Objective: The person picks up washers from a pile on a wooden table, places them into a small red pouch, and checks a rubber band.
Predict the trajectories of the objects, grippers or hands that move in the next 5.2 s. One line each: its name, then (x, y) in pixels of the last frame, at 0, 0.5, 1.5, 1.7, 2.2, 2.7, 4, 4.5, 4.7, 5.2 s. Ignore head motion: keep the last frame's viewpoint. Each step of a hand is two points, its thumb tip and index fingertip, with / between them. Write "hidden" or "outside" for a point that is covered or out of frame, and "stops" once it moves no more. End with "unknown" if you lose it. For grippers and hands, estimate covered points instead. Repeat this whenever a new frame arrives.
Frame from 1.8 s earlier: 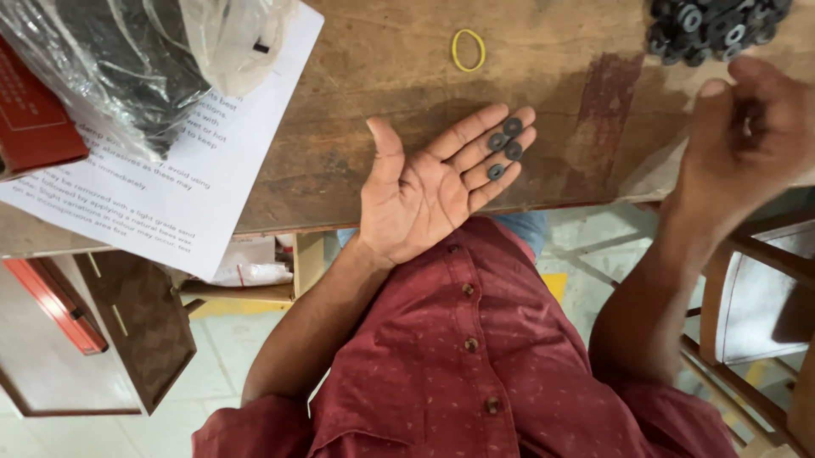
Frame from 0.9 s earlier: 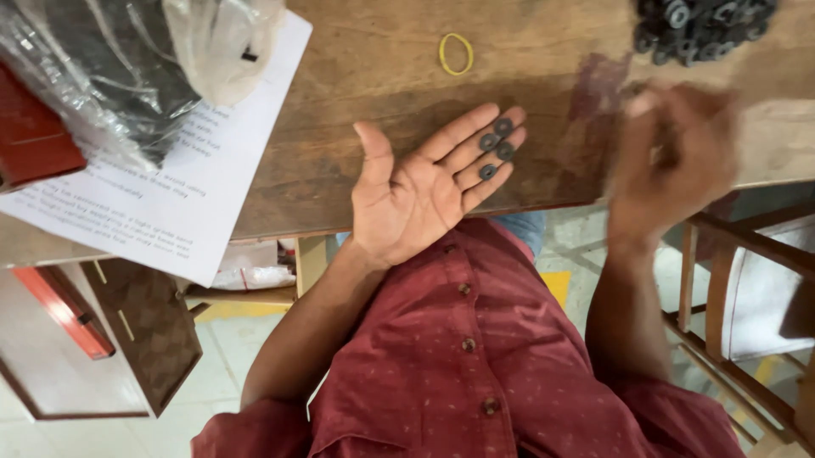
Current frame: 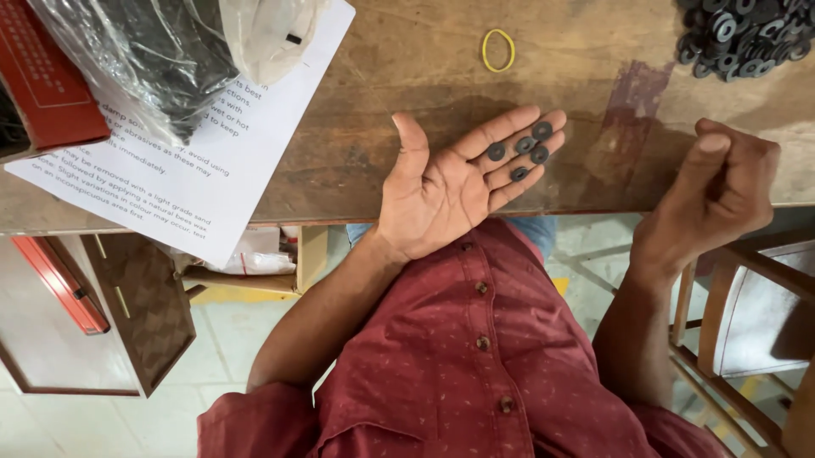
left hand: (392, 115)/(531, 118) (397, 113)/(536, 115) (375, 116)/(518, 107) (375, 115)/(520, 108) (376, 114)/(524, 108) (375, 109)/(528, 103) (368, 118)/(532, 112) (359, 120)/(534, 112) (358, 117)/(535, 112) (369, 115)/(538, 110)
right hand: (718, 135)/(693, 134) (729, 85)/(751, 63) (492, 224)/(512, 194) (624, 172)/(624, 164) (735, 76)/(760, 50) (813, 79)/(776, 101) (602, 183)/(612, 176) (653, 155)/(653, 145) (667, 132)/(683, 120) (734, 104)/(754, 71)

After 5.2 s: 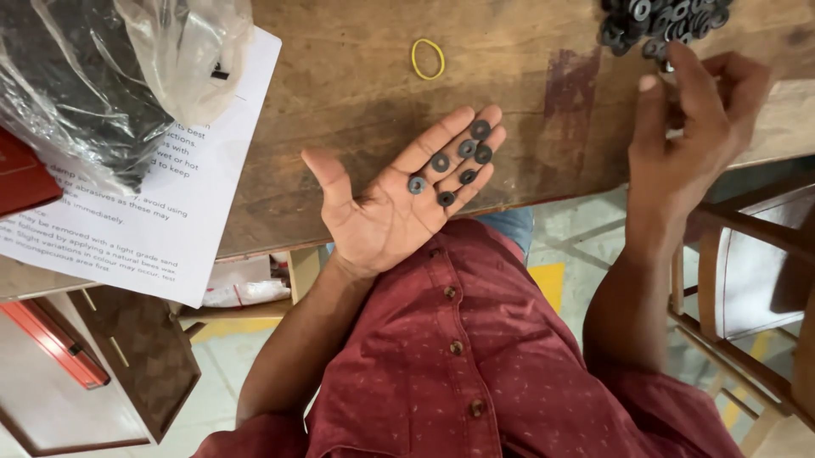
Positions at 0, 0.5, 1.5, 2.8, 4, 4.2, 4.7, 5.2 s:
right hand: (656, 90)/(667, 58) (649, 96)/(658, 89) (446, 126)/(441, 114) (516, 178)/(504, 160) (506, 190)/(480, 138) (500, 214)/(475, 158) (503, 224)/(473, 181) (481, 241)/(442, 201)

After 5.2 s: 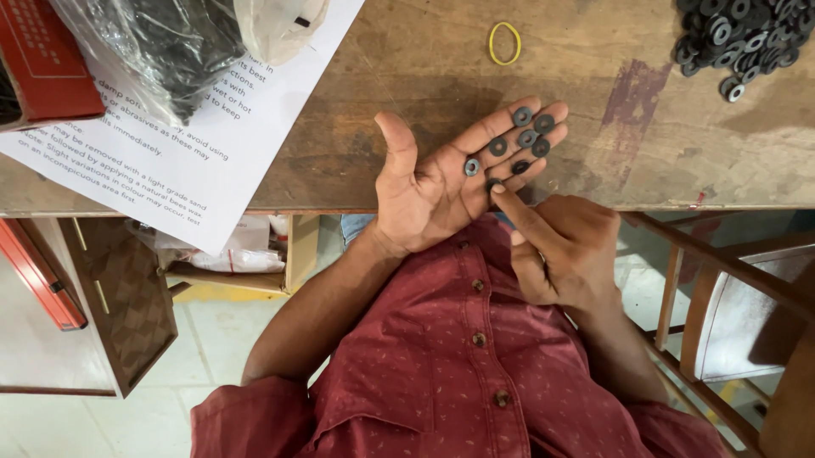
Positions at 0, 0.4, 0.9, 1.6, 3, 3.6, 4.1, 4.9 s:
handful of black washers: (513, 148) (515, 149) (532, 148) hidden (710, 219) (711, 256) hidden hidden
red hardware pouch: hidden hidden hidden hidden (681, 237) (605, 300) (576, 272) (631, 239)
left hand: (371, 118)/(528, 112) (378, 124)/(527, 115) (479, 92)/(544, 123) (603, 119)/(641, 98) (580, 141)/(694, 151) (609, 228)/(659, 241) (578, 189)/(653, 224) (554, 145)/(633, 145)
right hand: (527, 234)/(498, 188) (513, 231)/(482, 178) (636, 136)/(581, 103) (601, 109)/(573, 85) (801, 196)/(741, 162) (767, 213)/(668, 204) (732, 172)/(652, 222) (746, 364)/(762, 177)

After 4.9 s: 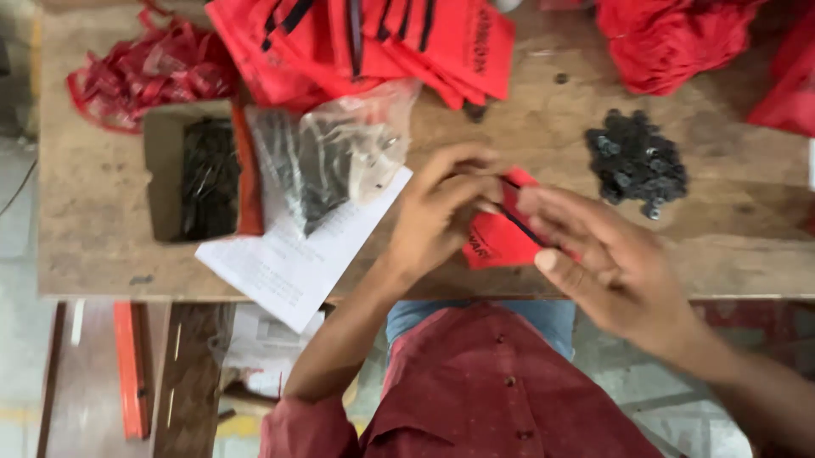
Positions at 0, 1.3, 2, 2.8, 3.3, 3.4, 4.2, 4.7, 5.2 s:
red hardware pouch: (504, 226) (801, 120) (801, 120) hidden hidden hidden hidden hidden hidden
left hand: (478, 203)/(498, 190) (504, 233)/(506, 221) (494, 244)/(495, 234) (447, 231)/(492, 228) (433, 229)/(491, 224) (432, 229)/(490, 225) (422, 226)/(490, 220) stops
right hand: (547, 258)/(542, 191) (725, 168)/(733, 148) (623, 184)/(632, 177) (526, 252)/(527, 237) (504, 257)/(517, 240) (501, 257)/(516, 243) (614, 216)/(618, 194) (630, 220)/(632, 202) (623, 209)/(619, 206)

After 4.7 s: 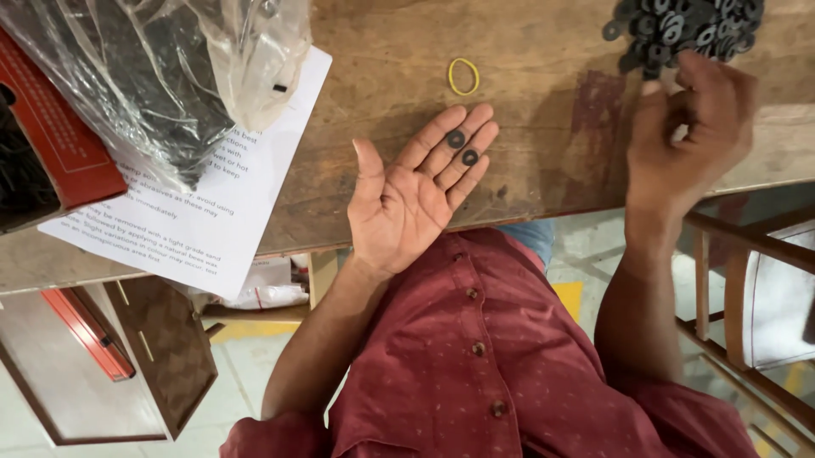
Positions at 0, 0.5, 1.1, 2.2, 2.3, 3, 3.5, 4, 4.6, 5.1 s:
handful of black washers: (462, 148) (461, 154) (468, 157) (469, 158) (470, 157) (472, 164) (473, 157) (469, 135) (461, 151) (463, 149)
left hand: (353, 141)/(462, 109) (352, 147)/(457, 113) (356, 143)/(466, 123) (351, 147)/(466, 122) (352, 146)/(467, 123) (363, 149)/(473, 133) (361, 143)/(474, 126) (359, 144)/(467, 133) stops
right hand: (661, 96)/(674, 67) (659, 83)/(655, 78) (496, 133)/(487, 131) (666, 67)/(665, 55) (615, 91)/(612, 83) (491, 146)/(486, 137) (538, 147)/(536, 136) (441, 175)/(424, 154) (683, 88)/(701, 54) (711, 65)/(706, 59)

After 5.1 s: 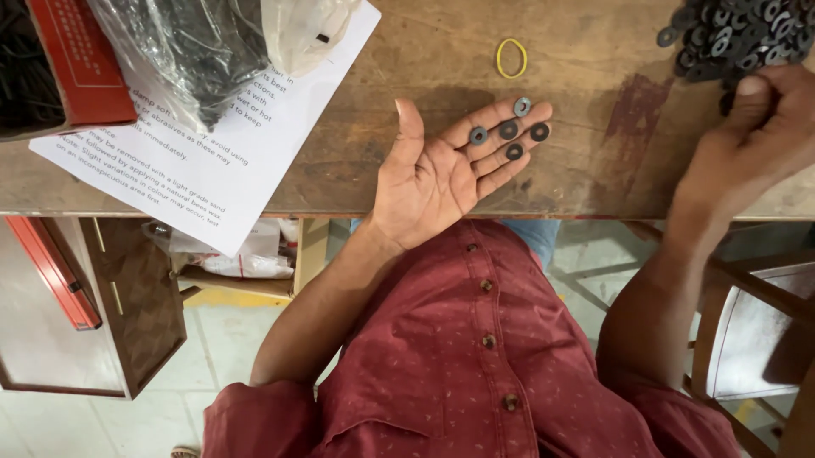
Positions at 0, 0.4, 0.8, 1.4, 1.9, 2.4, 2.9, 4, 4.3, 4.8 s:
handful of black washers: (511, 130) (509, 129) (503, 129) (503, 131) (502, 135) (495, 134) (499, 130) (499, 125) stops
left hand: (395, 98)/(516, 108) (395, 99)/(514, 107) (391, 100)/(511, 107) (386, 104)/(507, 108) (384, 106)/(503, 106) (379, 103)/(500, 102) (381, 98)/(503, 100) (377, 95)/(503, 94) (364, 94)/(500, 88) (360, 100)/(500, 90)
right hand: (756, 91)/(752, 84) (733, 116)/(738, 101) (790, 103)/(763, 95) (492, 161)/(503, 156) (505, 181)/(507, 174) (699, 128)/(701, 113) (707, 102)/(720, 87) (723, 84)/(723, 73) (732, 81)/(731, 67) (496, 177)/(497, 159)

